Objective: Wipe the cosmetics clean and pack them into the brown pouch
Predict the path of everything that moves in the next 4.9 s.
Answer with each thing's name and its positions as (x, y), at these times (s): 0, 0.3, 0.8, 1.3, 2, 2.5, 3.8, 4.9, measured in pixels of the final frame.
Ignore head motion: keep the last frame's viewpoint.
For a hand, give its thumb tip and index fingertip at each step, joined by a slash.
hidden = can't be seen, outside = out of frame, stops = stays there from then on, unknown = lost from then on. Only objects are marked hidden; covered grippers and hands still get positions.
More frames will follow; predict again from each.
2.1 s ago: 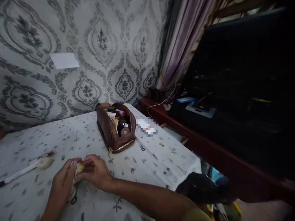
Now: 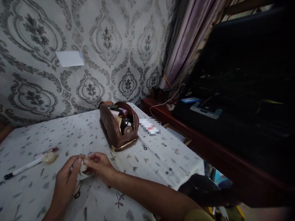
small cream jar with yellow lid: (84, 164) (82, 162) (85, 163) (85, 158) (82, 164) (84, 160) (134, 109) (125, 117)
white wipe: (80, 174) (79, 176) (80, 174) (80, 175) (76, 180) (78, 178) hidden hidden
left hand: (82, 159)/(84, 159) (79, 156)/(83, 154) (80, 159)/(83, 156) (81, 157)/(83, 152) (78, 155)/(80, 154) (80, 156)/(84, 156) (114, 130)/(123, 122) (119, 125)/(129, 116)
right hand: (85, 161)/(88, 160) (87, 160)/(89, 158) (84, 163)/(89, 158) (83, 162)/(82, 155) (80, 169)/(83, 158) (82, 164)/(86, 157) (138, 108)/(135, 103) (126, 117)/(127, 116)

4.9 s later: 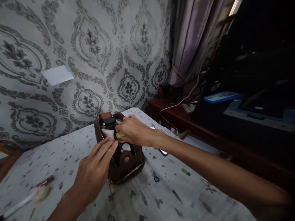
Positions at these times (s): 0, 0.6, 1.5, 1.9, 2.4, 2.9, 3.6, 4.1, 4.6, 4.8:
white wipe: hidden hidden outside (25, 199) (44, 201) (45, 206) (49, 215) (59, 211) (68, 207) (62, 208)
pink lip gloss tube with red cap: (43, 183) (43, 183) (43, 183) (43, 183) (43, 183) (46, 181) (62, 206) (82, 191) (82, 195) (81, 192)
round beige cosmetic jar: (42, 193) (42, 193) (42, 193) (42, 193) (48, 194) (51, 199) stops
left hand: (107, 156)/(120, 141) (95, 162)/(104, 147) (65, 208)/(75, 198) (32, 194)/(36, 189) (50, 197)/(52, 192) (43, 182)/(47, 176) (59, 206)/(68, 195) unknown
right hand: (120, 138)/(122, 137) (124, 125)/(121, 126) outside outside outside outside outside/(66, 200) (75, 200)/(82, 193) (77, 191)/(84, 180) (79, 188)/(85, 179)

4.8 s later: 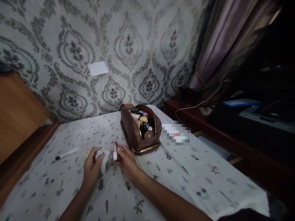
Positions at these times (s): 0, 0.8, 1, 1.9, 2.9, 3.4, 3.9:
white wipe: (103, 158) (104, 160) (97, 157) (108, 164) (103, 160) (104, 163) (102, 160)
pink lip gloss tube with red cap: (115, 152) (109, 159) (107, 165) (112, 151) (112, 151) (115, 148) (110, 153)
left hand: (103, 152)/(102, 150) (103, 157)/(105, 150) (98, 153)/(95, 147) (111, 161)/(111, 155) (105, 156)/(102, 151) (105, 160)/(104, 154) (105, 156)/(102, 151)
right hand: (117, 146)/(116, 146) (107, 160)/(107, 155) (105, 163)/(105, 160) (114, 151)/(114, 147) (115, 153)/(111, 152) (112, 149)/(111, 149) (109, 152)/(108, 152)

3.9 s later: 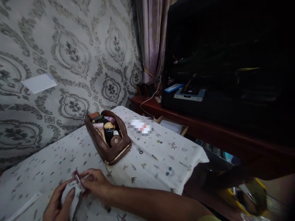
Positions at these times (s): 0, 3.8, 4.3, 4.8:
pink lip gloss tube with red cap: (78, 179) hidden hidden (86, 187)
left hand: (73, 187)/(71, 181) (86, 152)/(85, 149) unknown

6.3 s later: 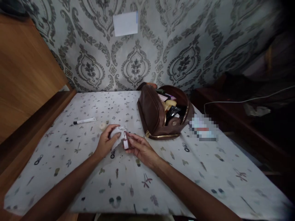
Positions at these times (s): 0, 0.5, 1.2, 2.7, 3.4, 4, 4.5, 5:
white wipe: (118, 134) (123, 145) (119, 138) (118, 141) (123, 146) (121, 143) (119, 141) (117, 143)
pink lip gloss tube with red cap: (125, 141) (129, 134) (129, 141) (133, 134) (137, 132) (132, 136) stops
left hand: (119, 132)/(119, 127) (126, 143)/(128, 138) (120, 134)/(119, 130) (121, 139)/(120, 133) (126, 143)/(125, 138) (125, 138)/(126, 135) (125, 135)/(125, 135) (123, 135)/(120, 132)
right hand: (129, 139)/(125, 134) (132, 137)/(130, 129) (130, 148)/(126, 138) (133, 142)/(127, 135) (136, 138)/(133, 133) (136, 133)/(134, 132) (133, 137)/(131, 130) (134, 140)/(133, 133)

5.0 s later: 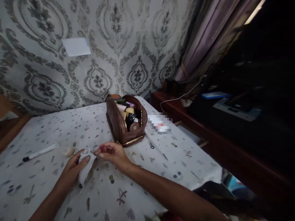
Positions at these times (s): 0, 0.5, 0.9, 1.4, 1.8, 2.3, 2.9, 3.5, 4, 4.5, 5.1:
white wipe: (86, 165) (92, 165) (86, 161) (96, 156) (92, 155) (87, 159) (89, 160) (94, 162) (83, 163) (90, 163) (92, 163)
pink lip gloss tube with red cap: (97, 151) (98, 151) (98, 159) (102, 150) (99, 158) (96, 161) (96, 159) (98, 152) (96, 160) (103, 150) (98, 155)
left hand: (90, 154)/(90, 151) (95, 158)/(95, 153) (85, 152)/(86, 145) (94, 163)/(101, 151) (94, 159)/(94, 145) (86, 152)/(87, 144) (89, 155)/(91, 149) (93, 163)/(99, 159) (84, 154)/(91, 150) (89, 165)/(92, 156) (91, 167)/(97, 159)
right hand: (98, 156)/(100, 148) (97, 158)/(96, 152) (98, 155)/(97, 149) (102, 147)/(105, 144) (98, 153)/(97, 149) (93, 163)/(91, 156) (95, 158)/(94, 151) (99, 150)/(97, 146) (95, 161)/(92, 150) (101, 150)/(105, 144) (99, 154)/(96, 144)

